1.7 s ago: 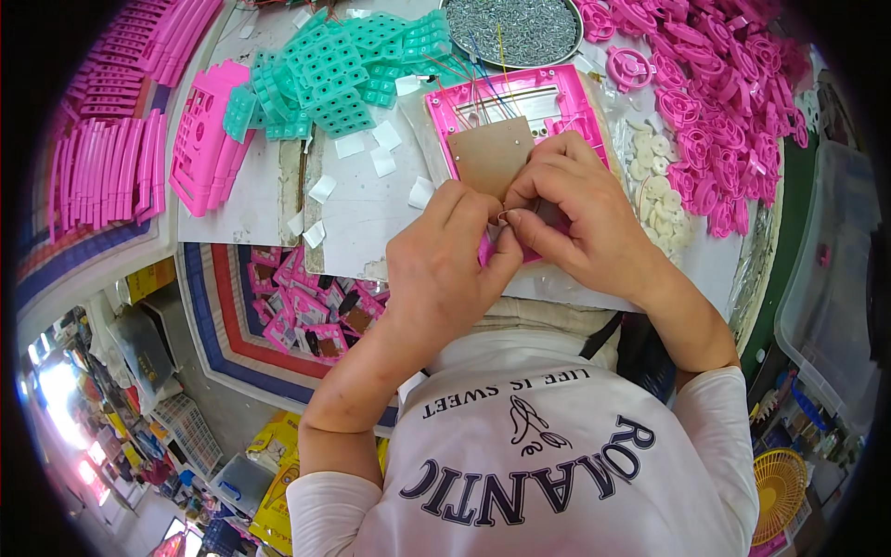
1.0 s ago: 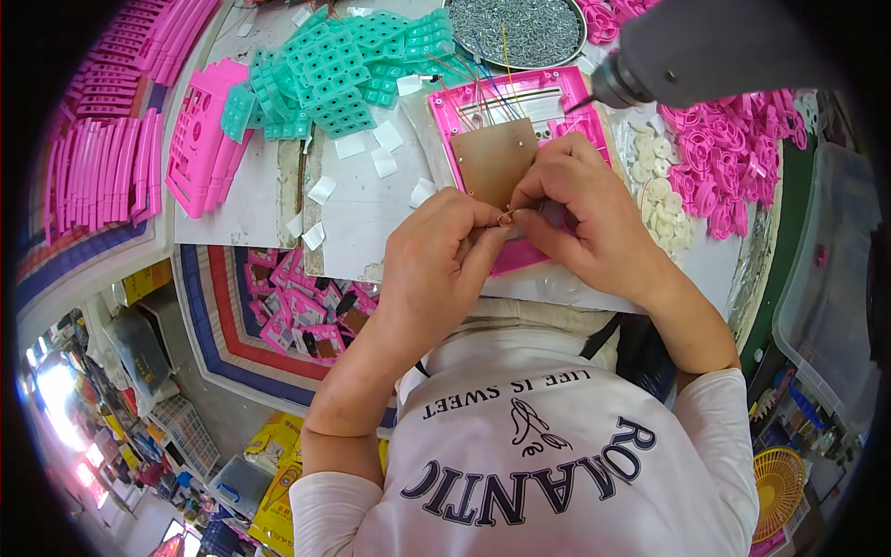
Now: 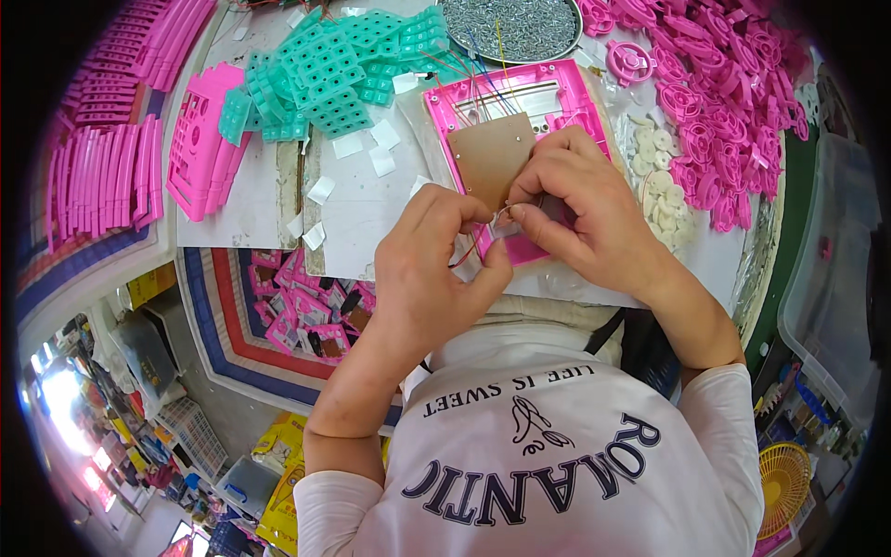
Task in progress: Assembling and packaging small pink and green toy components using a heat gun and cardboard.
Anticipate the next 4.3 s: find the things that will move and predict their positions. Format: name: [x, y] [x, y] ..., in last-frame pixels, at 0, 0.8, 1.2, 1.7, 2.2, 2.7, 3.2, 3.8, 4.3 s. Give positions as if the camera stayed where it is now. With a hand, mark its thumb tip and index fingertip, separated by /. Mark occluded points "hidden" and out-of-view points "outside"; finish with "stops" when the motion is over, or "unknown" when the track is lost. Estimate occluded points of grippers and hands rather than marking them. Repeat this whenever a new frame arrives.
left hand: [487, 238]/[485, 219] [499, 241]/[502, 230] [503, 221]/[514, 216] [495, 221]/[502, 201] [477, 205]/[478, 179] [423, 260]/[422, 262] [470, 220]/[476, 224] [506, 249]/[507, 245] [537, 222]/[547, 202]
right hand: [523, 215]/[525, 202] [531, 244]/[528, 214] [529, 260]/[526, 243] [529, 252]/[519, 230] [543, 263]/[521, 236] [521, 281]/[502, 224] [544, 273]/[518, 228] [559, 268]/[552, 202] [604, 224]/[614, 208]

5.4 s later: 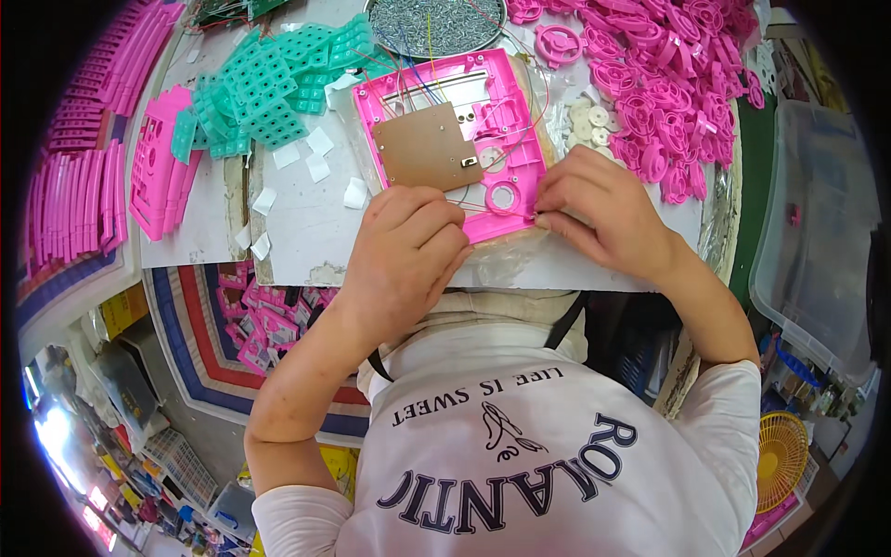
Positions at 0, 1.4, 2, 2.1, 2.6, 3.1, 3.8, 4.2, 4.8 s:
pink toy panel with brown circuit board: [452, 145] [457, 152] [466, 161] [464, 160] [460, 160] [463, 160] [464, 159] [460, 161] [463, 168]
left hand: [463, 249]/[461, 240] [507, 278]/[523, 227] [457, 186]/[454, 132] [444, 170]/[441, 119] [424, 183]/[442, 140] [424, 85]/[417, 69] [448, 109]/[447, 105] [458, 121]/[455, 112] [468, 128]/[458, 115]
right hand: [543, 224]/[548, 206] [499, 114]/[502, 104] [455, 93]/[462, 83] [459, 91]/[465, 79] [460, 97]/[414, 78] [474, 81]/[466, 66] [480, 132]/[493, 128] [492, 161]/[504, 154] [508, 142]/[502, 124]

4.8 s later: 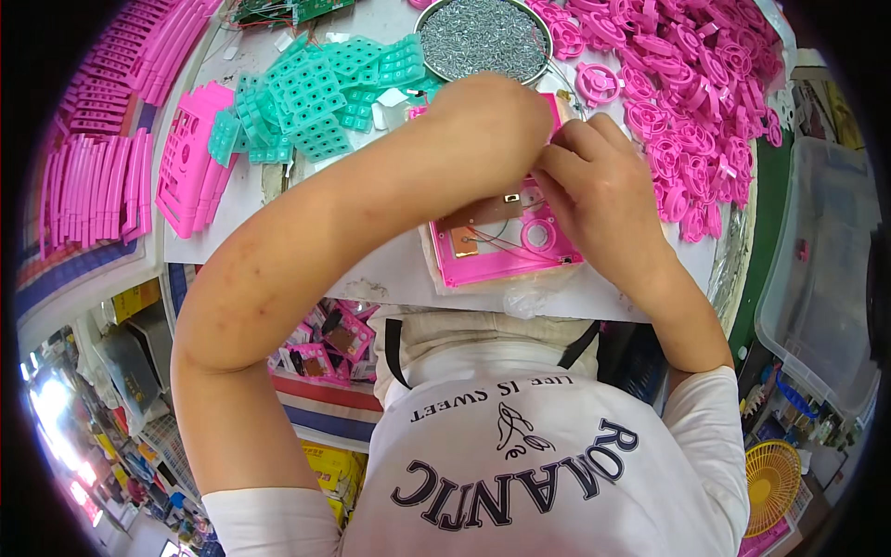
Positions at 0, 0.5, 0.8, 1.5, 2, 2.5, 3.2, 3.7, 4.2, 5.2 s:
black plastic slot module: hidden hidden hidden hidden hidden hidden hidden hidden [515, 207] [498, 169]
left hand: [508, 159]/[500, 145] [494, 133]/[489, 128] [503, 133]/[497, 126] [470, 77]/[447, 75] [459, 110]/[449, 103] [468, 126]/[468, 120] [456, 151]/[458, 144] [446, 151]/[447, 141] [447, 158]/[445, 149] [458, 148]/[459, 136]
right hand: [547, 178]/[543, 161] [527, 152]/[528, 139] [543, 178]/[527, 158] [536, 208]/[519, 154] [486, 103]/[481, 90] [511, 154]/[493, 115] outside outside [553, 169]/[544, 154] [535, 197]/[515, 137]

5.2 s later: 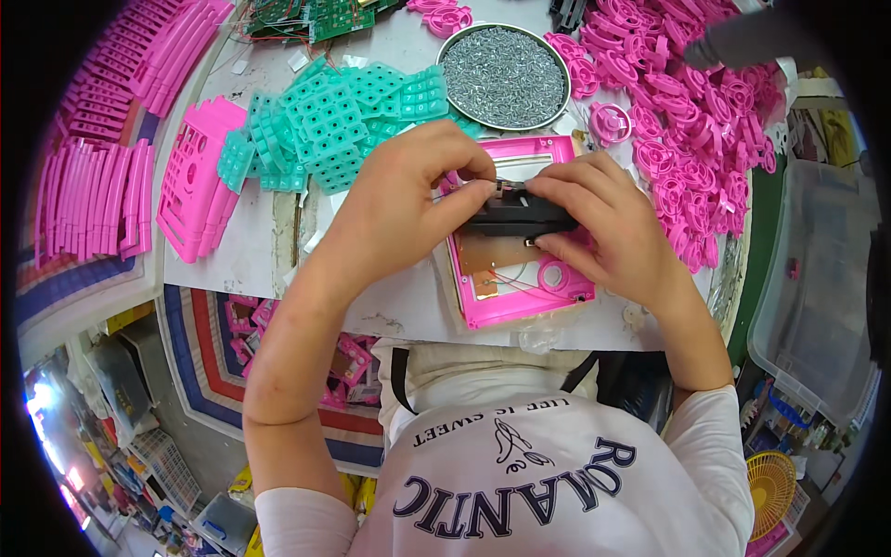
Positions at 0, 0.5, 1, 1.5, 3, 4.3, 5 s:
gray electric screwdriver: [752, 36] [752, 36] [752, 36] [752, 36] [784, 154] [749, 255] [721, 231]
left hand: [481, 191]/[483, 178] [499, 192]/[513, 178] [492, 200]/[504, 190] [499, 207]/[486, 197] [534, 111]/[519, 100] [507, 256]/[505, 198] [502, 262]/[497, 219]
right hand: [550, 239]/[538, 183] [553, 238]/[536, 186] [554, 240]/[529, 192] [553, 240]/[527, 200] [799, 170]/[757, 57] [638, 261]/[649, 165] [564, 325]/[553, 185]

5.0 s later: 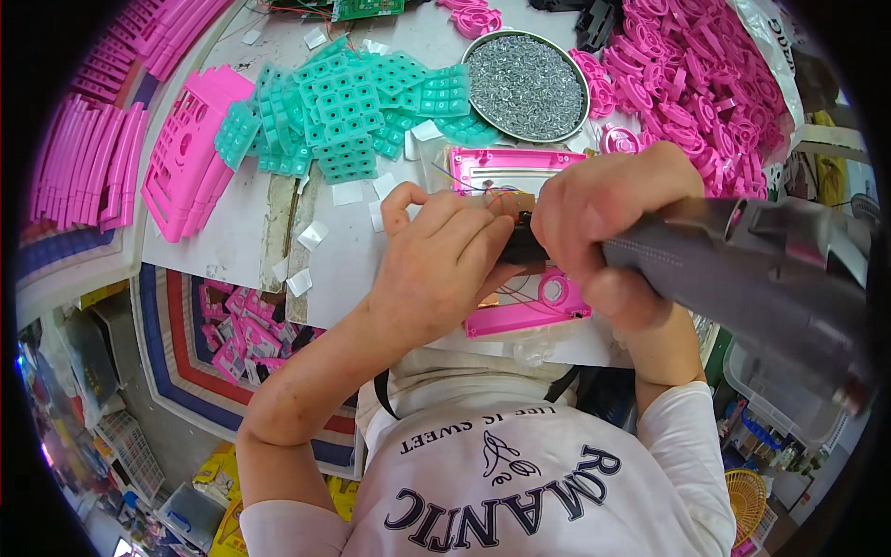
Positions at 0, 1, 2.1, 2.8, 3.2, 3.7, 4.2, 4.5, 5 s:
pink toy panel with brown circuit board: [519, 251] [519, 251] [519, 251] [519, 251] [519, 251] [519, 251] [403, 333] [345, 375] hidden
gray electric screwdriver: [724, 265] [804, 106] [765, 177] [800, 258] [801, 251] [727, 116] [781, 98] stops
black plastic slot module: [521, 240] [530, 178] [545, 167] [545, 167] [545, 167] [551, 171] [342, 282] [327, 362] hidden
pink plastic ring piece: [620, 141] [620, 141] [620, 141] [620, 141] [620, 141] [620, 141] [620, 141] [616, 151] [531, 270]
left hand: [505, 273]/[508, 230] [518, 257]/[494, 171] [526, 81]/[517, 78] [558, 248]/[564, 235] [562, 216]/[566, 189] [527, 192]/[535, 161] [337, 300]/[343, 247] [308, 391]/[304, 335] [533, 274]/[535, 259]
right hand: [598, 348]/[606, 212] [546, 143]/[566, 118] [813, 266]/[781, 67] [779, 280]/[792, 156] [757, 243]/[783, 157] [583, 100]/[607, 92] [676, 112]/[669, 98] [613, 147]/[622, 112] [568, 287]/[583, 255]

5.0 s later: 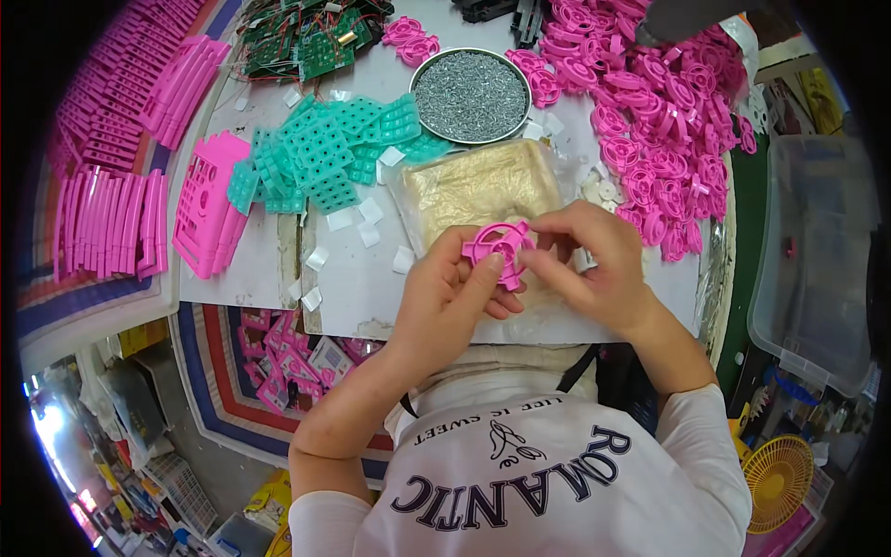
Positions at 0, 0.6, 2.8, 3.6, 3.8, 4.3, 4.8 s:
pink plastic ring piece: [498, 253] [527, 229] hidden hidden hidden hidden [532, 217]
empty pink toy front panel: hidden hidden [515, 210] [440, 201] [452, 201] [460, 214] [453, 223]
left hand: [497, 256]/[504, 244] [520, 314]/[518, 256] [516, 331]/[451, 209] [386, 264]/[343, 206] [434, 278]/[311, 201] [451, 272]/[337, 185] [443, 273]/[344, 202]
right hand: [533, 262]/[537, 229] [532, 218]/[536, 208] [766, 115]/[764, 115] [486, 259]/[473, 180] [486, 255]/[477, 184] [503, 262]/[471, 205] [482, 313]/[458, 210]

